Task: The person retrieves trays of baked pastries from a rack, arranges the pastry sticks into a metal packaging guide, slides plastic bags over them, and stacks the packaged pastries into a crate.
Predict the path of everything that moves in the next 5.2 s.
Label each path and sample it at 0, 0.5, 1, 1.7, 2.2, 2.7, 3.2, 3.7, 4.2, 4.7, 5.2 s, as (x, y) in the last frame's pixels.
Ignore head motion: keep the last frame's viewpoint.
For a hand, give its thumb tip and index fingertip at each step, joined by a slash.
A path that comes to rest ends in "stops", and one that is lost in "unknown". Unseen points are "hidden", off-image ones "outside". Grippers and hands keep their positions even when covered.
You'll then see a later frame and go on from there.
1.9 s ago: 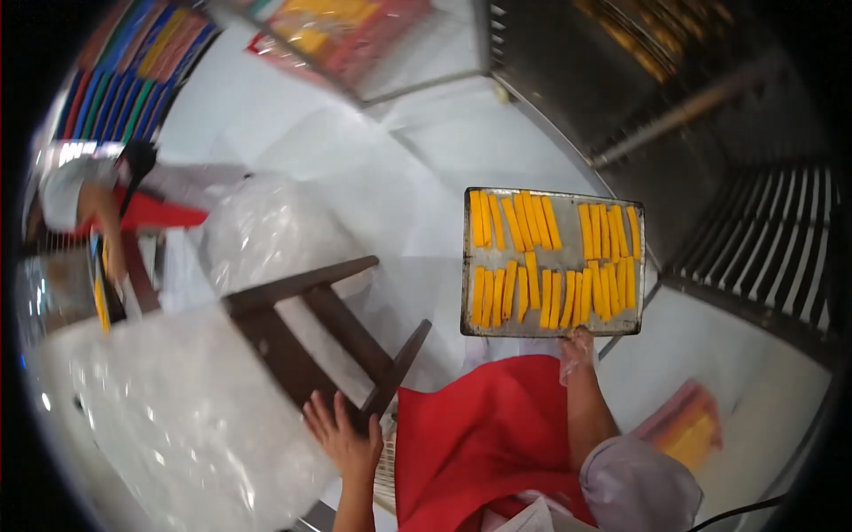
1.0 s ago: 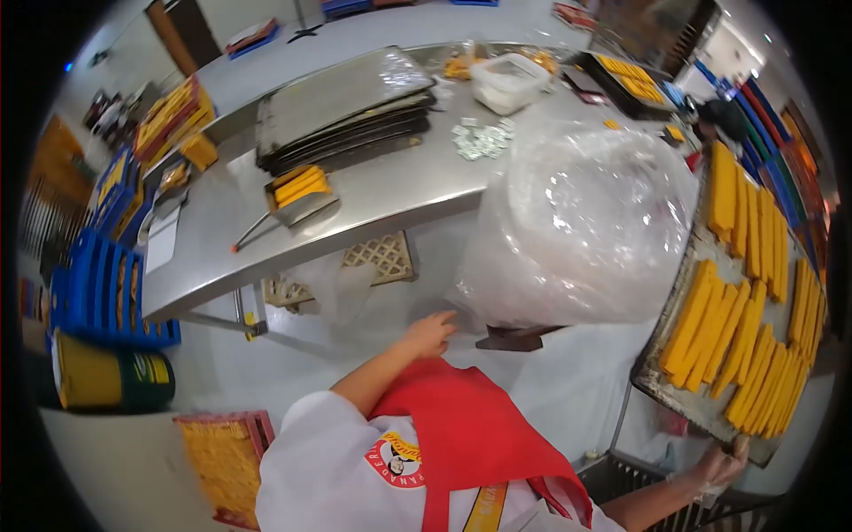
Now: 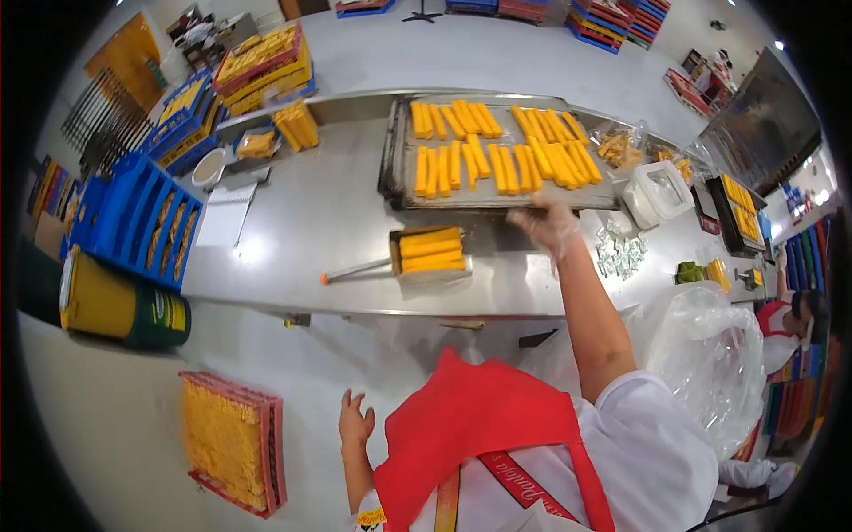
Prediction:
bunch of yellow pastry sticks: (566, 164) (560, 154) (561, 152) (583, 179) (494, 207) (439, 254) (446, 243) stops
small white sachet: hidden hidden hidden hidden hidden hidden hidden hidden (606, 292) (574, 306) (618, 291)
left hand: (370, 409)/(362, 394) (382, 409)/(374, 404) (362, 387)/(351, 380) (357, 392)/(352, 386) (358, 358)/(353, 350) (401, 308)/(393, 276) (375, 296)/(369, 267) (348, 236)/(344, 222) (677, 386)/(690, 381) (670, 381)/(670, 382) (617, 208)/(612, 210)
right hand: (529, 196)/(523, 201) (579, 181)/(598, 168) (570, 172)/(587, 151) (589, 197)/(600, 171) (516, 231)/(513, 189) (455, 259)/(457, 220) (557, 246)/(562, 238) (613, 273)/(611, 275) (610, 295)/(600, 291) (569, 313)/(573, 302) (629, 297)/(619, 282)

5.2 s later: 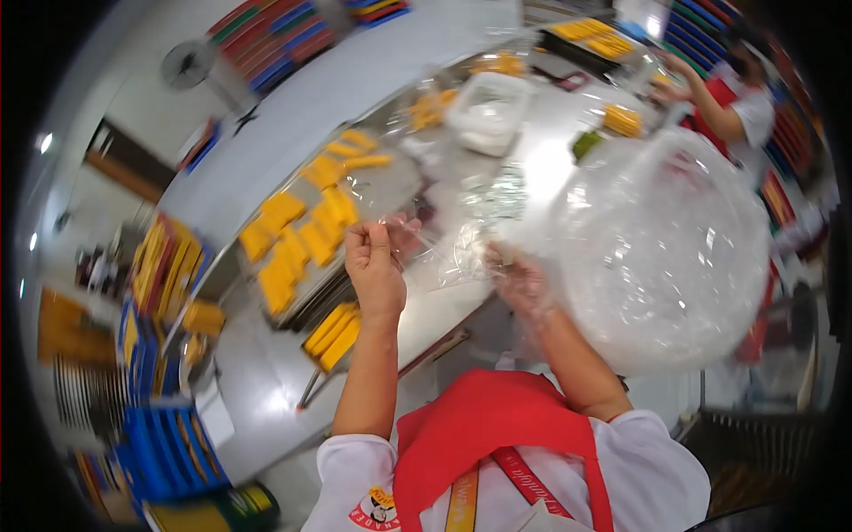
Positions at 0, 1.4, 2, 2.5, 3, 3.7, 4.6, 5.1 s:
metal packaging scoop with orange-tipped handle: (334, 338) (334, 338) (334, 338) (334, 338) (334, 338) (334, 338) (340, 358) (320, 401)
bunch of yellow pastry sticks: (334, 335) (334, 335) (334, 335) (334, 335) (334, 335) (334, 335) (339, 355) (316, 401)
small white sachet: (495, 255) hidden hidden hidden hidden hidden (233, 388) (251, 373)
clear plastic bag: (439, 250) (274, 469) (271, 463) (277, 459) (234, 441) (243, 414) (248, 394) (262, 382)
left hand: (381, 225)/(384, 228) (257, 473)/(261, 464) (244, 451)/(231, 443) (256, 451)/(248, 445) (223, 454)/(224, 443) (260, 431)/(247, 408) (260, 405)/(256, 384) (281, 409)/(278, 375)
right hand: (509, 253)/(491, 245) (276, 454)/(280, 450) (285, 447)/(289, 441) (287, 448)/(290, 442) (254, 427)/(253, 425) (268, 419)/(253, 410) (351, 375)/(354, 387) (333, 406)/(346, 418)

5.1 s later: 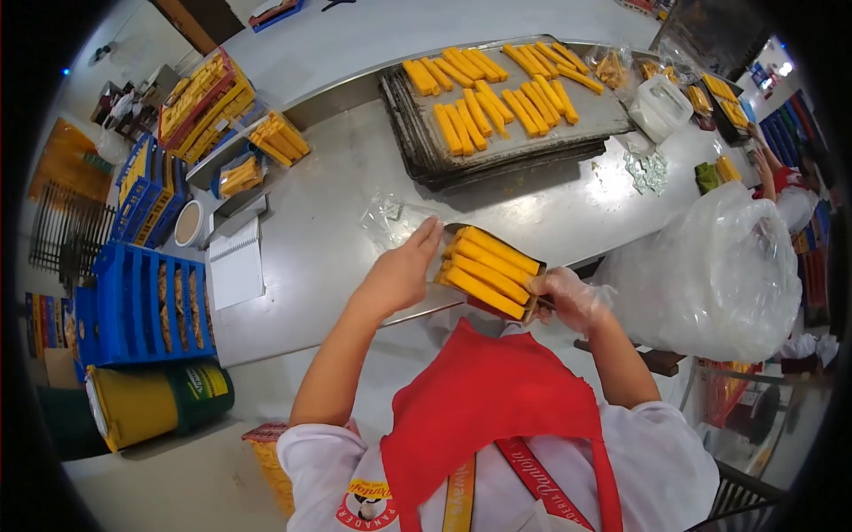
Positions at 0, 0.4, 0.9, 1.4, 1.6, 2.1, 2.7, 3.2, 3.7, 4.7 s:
metal packaging scoop with orange-tipped handle: (490, 273) (498, 250) (476, 236) (459, 237) (458, 241) (452, 217) (459, 233) (515, 209) (512, 209) (497, 217)
bunch of yellow pastry sticks: (489, 271) (499, 248) (475, 234) (455, 238) (446, 247) (423, 244) (390, 268) (380, 274) (327, 248) (286, 156)
small white sachet: (391, 209) (367, 219) (375, 243) (359, 261) hidden hidden hidden hidden hidden hidden
clear plastic bag: (403, 226) (405, 226) (417, 243) (397, 253) (383, 260) (382, 262) (379, 277) (388, 266) (332, 246) (292, 153)
left hand: (416, 271)/(436, 225) (464, 257)/(457, 222) (364, 235)/(349, 221) (435, 275)/(430, 211) (438, 274)/(429, 222) (436, 263)/(419, 219) (441, 274)/(419, 212) (399, 285)/(371, 246) (339, 240)/(282, 239) (289, 99)/(272, 102)
right hand: (530, 280)/(525, 301) (522, 259)/(530, 279) (506, 232)/(517, 242) (488, 226)/(503, 235) (505, 230)/(506, 227) (516, 191)/(510, 197) (490, 191)/(497, 199) (547, 195)/(537, 179) (553, 192)/(544, 182) (566, 227)/(591, 210)

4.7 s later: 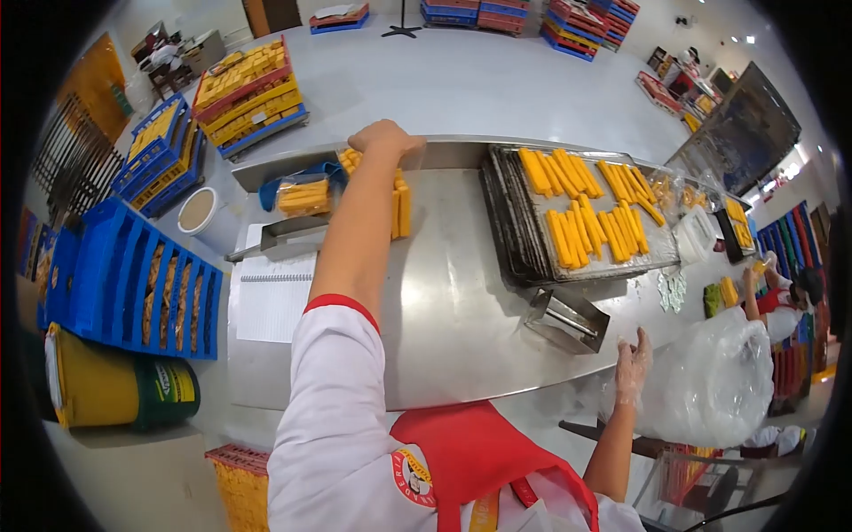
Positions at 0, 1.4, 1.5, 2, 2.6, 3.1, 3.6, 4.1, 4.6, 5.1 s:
bunch of yellow pastry sticks: (394, 206) outside outside outside outside outside outside hidden hidden hidden
clear plastic bag: (394, 202) outside outside outside outside outside outside hidden hidden hidden
bagged pack of pastry sticks: (359, 170) outside outside outside outside outside outside hidden hidden hidden
left hand: (415, 143)/(386, 134) outside outside outside outside outside outside outside (306, 531)/(298, 521) (404, 498)/(405, 481)
right hand: (623, 341)/(641, 329) (465, 473)/(470, 473) (457, 483)/(463, 484) (423, 516)/(427, 518) outside/(347, 530) outside outside outside outside (592, 430)/(604, 402)

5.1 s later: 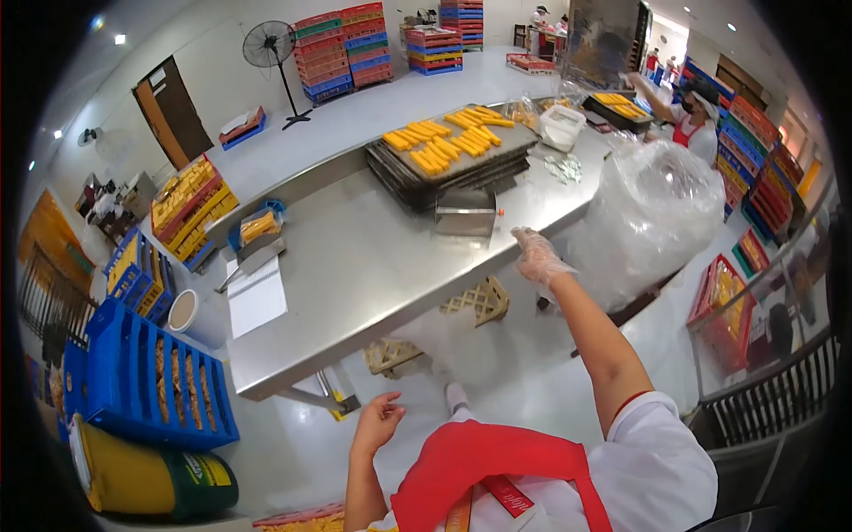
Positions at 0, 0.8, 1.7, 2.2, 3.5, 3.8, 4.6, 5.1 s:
metal packaging scoop with orange-tipped handle: (465, 214) (413, 236) (423, 244) stops
single yellow pastry stick: hidden hidden hidden (429, 118) (439, 116) (451, 104) (441, 117) (453, 109)
left hand: (403, 411)/(398, 396) (454, 222)/(409, 208) (434, 242)/(410, 201) (442, 243)/(412, 211) (438, 247)/(413, 213) stops
right hand: (523, 260)/(517, 235) (471, 217)/(464, 215) (436, 226)/(444, 233) (429, 118)/(438, 117) (450, 121)/(451, 120) (459, 110)/(460, 110) (456, 123)/(457, 123) (433, 127)/(444, 127)

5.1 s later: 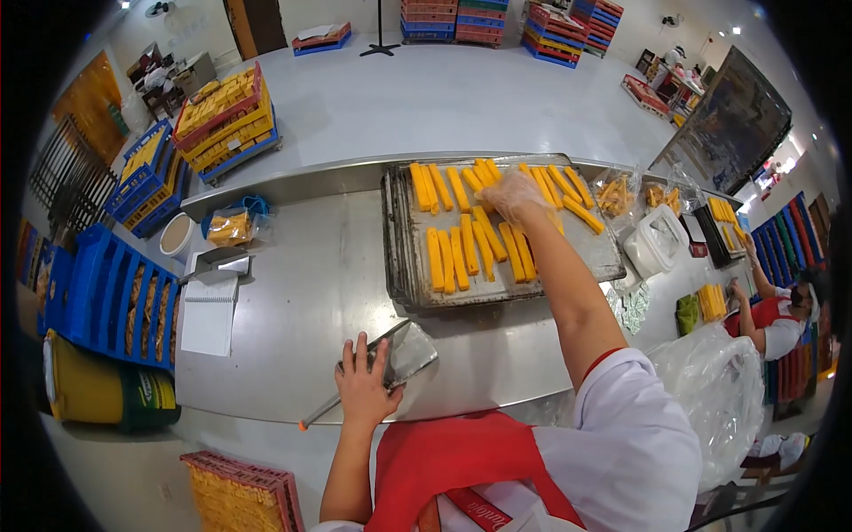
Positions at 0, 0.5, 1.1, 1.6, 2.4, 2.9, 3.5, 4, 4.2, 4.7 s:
metal packaging scoop with orange-tipped handle: (403, 351) (404, 358) (404, 370) (404, 365) (405, 364) (404, 363) (402, 364) (407, 362) (410, 356) (411, 352)
bunch of yellow pastry sticks: (485, 180) (472, 177) (413, 368) (402, 370) (402, 370) (402, 370) (402, 370) (402, 370) (402, 370) hidden
bunch of yellow pastry sticks: (453, 255) (453, 255) (453, 255) (453, 255) (447, 247) (450, 257) (464, 280) (447, 362) (425, 355) (414, 349)
left hand: (397, 390)/(384, 341) (392, 392)/(384, 341) (387, 393)/(386, 341) (403, 390)/(382, 333) (403, 391)/(385, 335) (400, 390)/(384, 336) (398, 391)/(385, 338) (400, 387)/(395, 330) (403, 383)/(401, 324) (408, 379)/(398, 318)
right hand: (483, 196)/(503, 198) (482, 204)/(499, 194) (440, 332)/(449, 348) (465, 320)/(466, 318) (438, 263)/(473, 256) (448, 283)/(471, 256) (462, 315)/(486, 275) (479, 385)/(460, 343) (450, 376)/(430, 341) (432, 351)/(437, 323)

